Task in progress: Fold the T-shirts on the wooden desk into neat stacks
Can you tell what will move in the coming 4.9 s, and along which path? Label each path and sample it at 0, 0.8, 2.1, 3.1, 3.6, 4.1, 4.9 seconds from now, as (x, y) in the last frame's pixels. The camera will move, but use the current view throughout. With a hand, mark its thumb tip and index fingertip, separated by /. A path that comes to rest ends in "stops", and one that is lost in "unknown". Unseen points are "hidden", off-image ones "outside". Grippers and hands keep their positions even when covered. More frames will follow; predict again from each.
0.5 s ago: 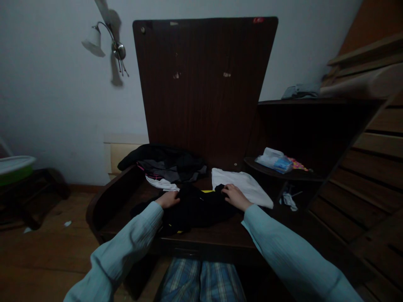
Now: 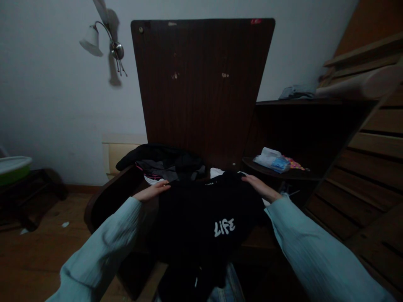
black T-shirt with yellow and white print: (203, 226) (200, 232) (207, 228) (197, 235) (201, 232) (205, 221) (200, 234)
left hand: (171, 186)/(170, 187) (205, 195)/(205, 197) (189, 192)/(190, 190) (157, 182)/(159, 175) (152, 179)/(163, 169) (161, 170)/(167, 167) (182, 211)/(187, 207)
right hand: (239, 180)/(236, 182) (210, 179)/(208, 179) (219, 172)/(215, 169) (241, 204)/(238, 198) (243, 188)/(244, 187) (247, 157)/(244, 158) (207, 209)/(206, 204)

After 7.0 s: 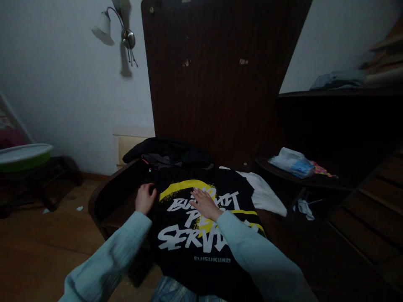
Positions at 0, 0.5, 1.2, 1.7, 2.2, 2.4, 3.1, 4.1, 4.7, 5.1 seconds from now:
black T-shirt with yellow and white print: (203, 226) (204, 229) (203, 230) (204, 239) (202, 235) (201, 234) (202, 240) stops
left hand: (158, 190)/(158, 188) (148, 181)/(147, 181) (180, 194)/(181, 191) (164, 224)/(165, 208) (166, 187)/(165, 188) (170, 179)/(170, 182) (160, 182)/(155, 184) (157, 176)/(160, 178) (158, 187)/(161, 187) (159, 184)/(158, 183)
right hand: (190, 203)/(191, 194) (189, 203)/(189, 194) (186, 208)/(186, 199) (183, 220)/(184, 207) (189, 201)/(185, 196) (189, 201)/(185, 196) (187, 212)/(181, 202) (179, 214)/(174, 210) (179, 207)/(176, 202) (184, 198)/(184, 193)

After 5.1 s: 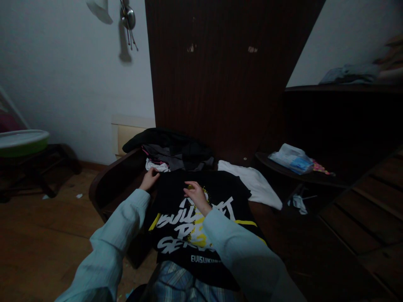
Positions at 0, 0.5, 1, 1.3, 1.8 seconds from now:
left hand: (159, 174)/(158, 173) (156, 173)/(156, 171) (161, 178)/(161, 174) (165, 215)/(170, 200) (133, 209)/(146, 194)
right hand: (184, 189)/(184, 184) (186, 190)/(183, 188) (180, 195)/(177, 195) (185, 190)/(184, 185) (190, 202)/(196, 189)

